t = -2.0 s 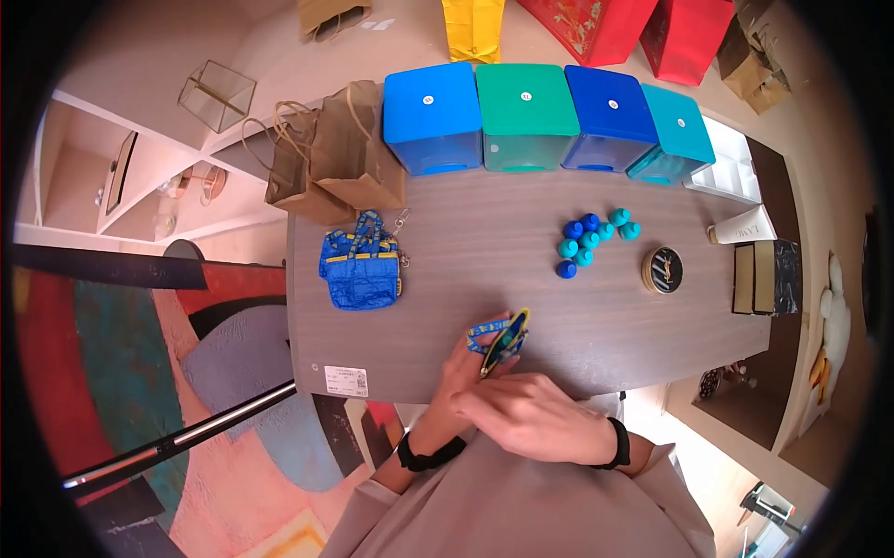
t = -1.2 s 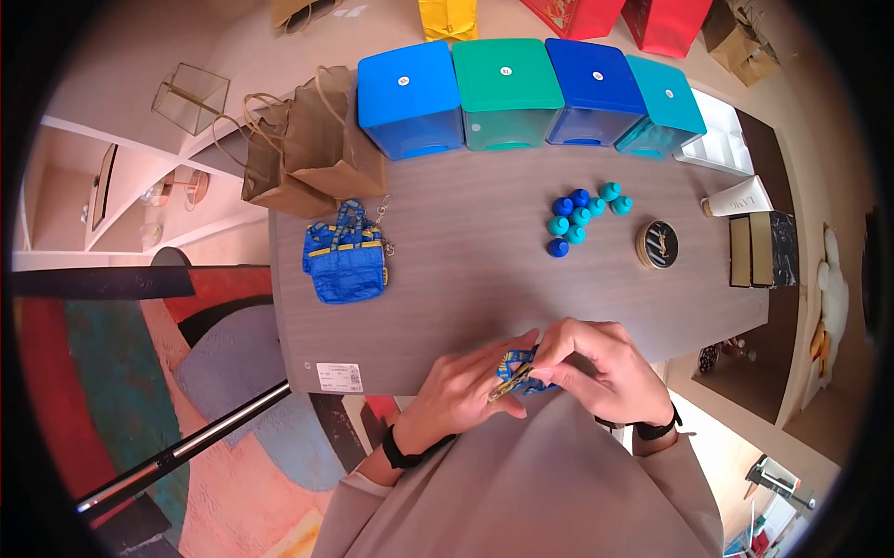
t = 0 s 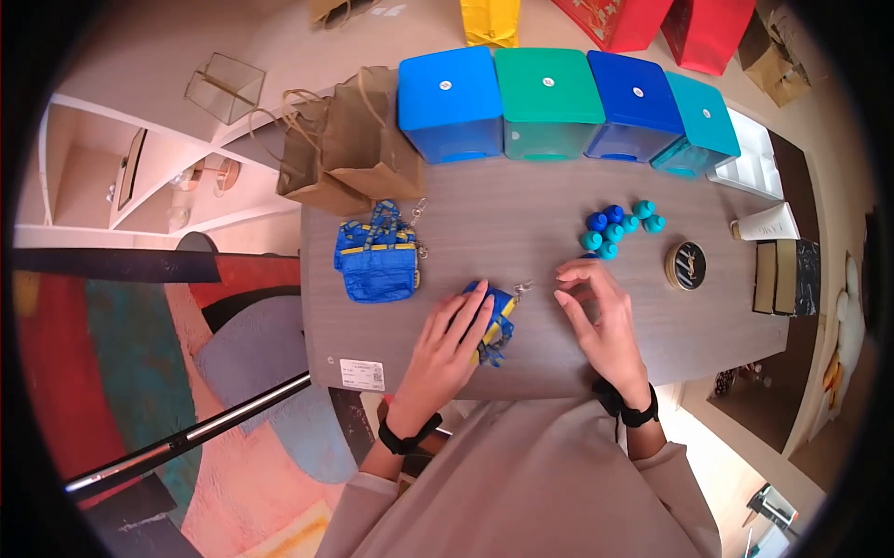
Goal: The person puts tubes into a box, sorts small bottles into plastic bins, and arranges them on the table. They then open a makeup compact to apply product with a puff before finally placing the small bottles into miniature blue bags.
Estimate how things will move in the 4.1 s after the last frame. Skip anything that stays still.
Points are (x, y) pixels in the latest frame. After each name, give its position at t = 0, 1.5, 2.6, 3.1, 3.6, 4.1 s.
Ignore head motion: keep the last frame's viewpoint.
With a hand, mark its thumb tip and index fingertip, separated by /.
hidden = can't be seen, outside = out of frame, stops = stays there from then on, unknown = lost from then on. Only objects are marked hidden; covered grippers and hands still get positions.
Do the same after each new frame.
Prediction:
miniature blue bag with yellow zipper: (489, 315) (494, 254) stops
miniature blue bag with yellow zipper: (380, 272) (385, 269) (574, 360) (568, 351) (547, 344) (554, 344)
small dark blue bottle: (588, 258) (588, 258) (588, 258) (588, 258) (588, 310) (618, 347)
left hand: (487, 354)/(490, 303) (410, 271)/(345, 243) (580, 379)/(578, 318) (573, 366)/(567, 305) (573, 362)/(553, 301) (574, 363)/(558, 300)
right hand: (563, 292)/(567, 278) (582, 303)/(581, 281) (578, 383)/(582, 359) (554, 403)/(552, 390) (593, 322)/(591, 303) (607, 361)/(645, 323)

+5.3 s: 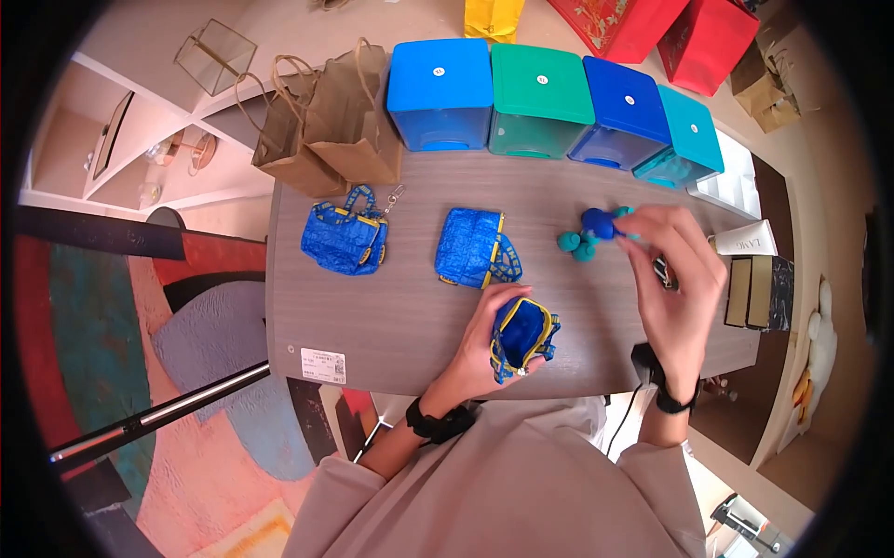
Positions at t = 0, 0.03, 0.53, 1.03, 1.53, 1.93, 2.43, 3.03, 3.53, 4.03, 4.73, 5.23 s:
miniature blue bag with yellow zipper: (469, 247) (469, 247) (469, 247) (469, 247) (469, 247) (469, 247) (469, 247) (469, 247) (469, 247) (469, 247) (484, 238) (452, 298)
miniature blue bag with yellow zipper: (522, 335) (523, 335) (524, 337) (526, 336) (525, 337) (519, 328) (526, 356) (495, 383) (519, 365) (509, 346) (521, 333) (519, 347)
small dark blue bottle: (593, 217) (593, 217) (593, 217) (601, 213) (522, 344) hidden hidden hidden hidden hidden hidden hidden
left hand: (544, 358)/(525, 292) (544, 358)/(525, 292) (542, 359)/(527, 294) (542, 359)/(528, 293) (545, 360)/(527, 291) (519, 358)/(520, 306) (529, 364)/(526, 343) (511, 373)/(508, 364) (506, 365)/(518, 339) (480, 346)/(497, 324) (498, 228)/(485, 200) (487, 291)/(484, 275)
right hand: (621, 248)/(623, 229) (620, 261)/(625, 240) (623, 213)/(626, 200) (607, 207)/(609, 201) (587, 332)/(608, 300) (631, 310)/(641, 298) (568, 341)/(565, 324) (502, 380)/(486, 361) (522, 343)/(521, 320) (598, 312)/(612, 303) (562, 368)/(562, 354) (564, 373)/(575, 361)

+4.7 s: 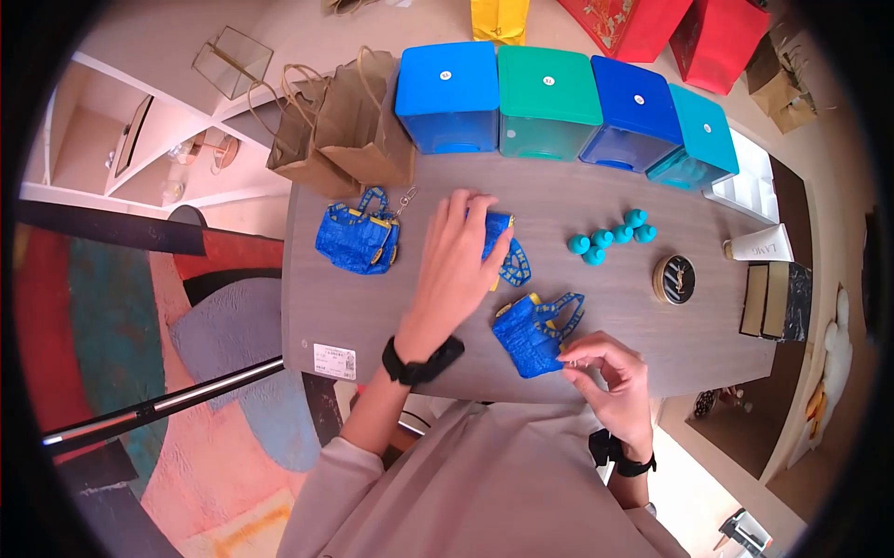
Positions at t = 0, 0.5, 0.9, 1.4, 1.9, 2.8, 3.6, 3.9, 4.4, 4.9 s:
miniature blue bag with yellow zipper: (493, 240) (464, 297) (463, 336) (469, 354) (478, 339) (476, 330) (433, 308) (430, 278) stops
miniature blue bag with yellow zipper: (528, 336) (523, 351) (523, 359) (524, 364) (507, 376) (503, 382) (473, 276) (478, 244) stops
miniature blue bag with yellow zipper: (355, 240) (355, 240) (355, 240) (355, 240) (355, 240) (355, 240) (355, 240) (355, 240) (363, 236) (319, 266)
left hand: (505, 230)/(492, 203) (493, 293)/(490, 277) (483, 330)/(487, 299) (495, 326)/(503, 326) (523, 340)/(525, 345) (521, 351)/(524, 346) (439, 233)/(449, 239) (404, 205)/(398, 183) (382, 235)/(332, 204) (366, 267)/(271, 233)
right hand: (565, 373)/(565, 358) (568, 378)/(579, 366) (555, 355)/(567, 345) (553, 333)/(552, 318) (544, 351)/(547, 335) (541, 368)/(548, 355) (552, 325)/(562, 318) (558, 325)/(568, 319) (575, 308)/(577, 300) (552, 333)/(554, 319)

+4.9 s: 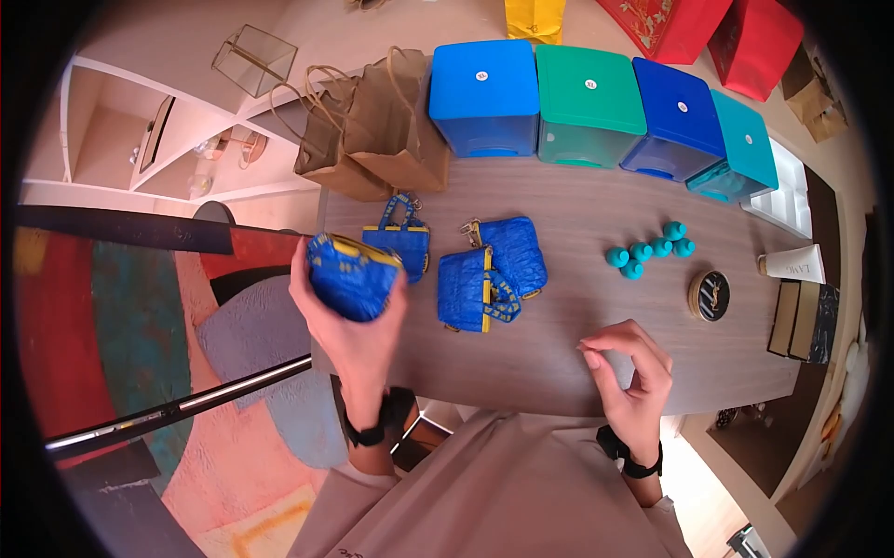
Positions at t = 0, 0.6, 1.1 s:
miniature blue bag with yellow zipper: (351, 278) (592, 367) (571, 351)
left hand: (399, 278)/(300, 243) (597, 394)/(595, 317) (591, 378)/(575, 309)
right hand: (587, 353)/(591, 341) (566, 426)/(578, 386) (629, 305)/(635, 289)

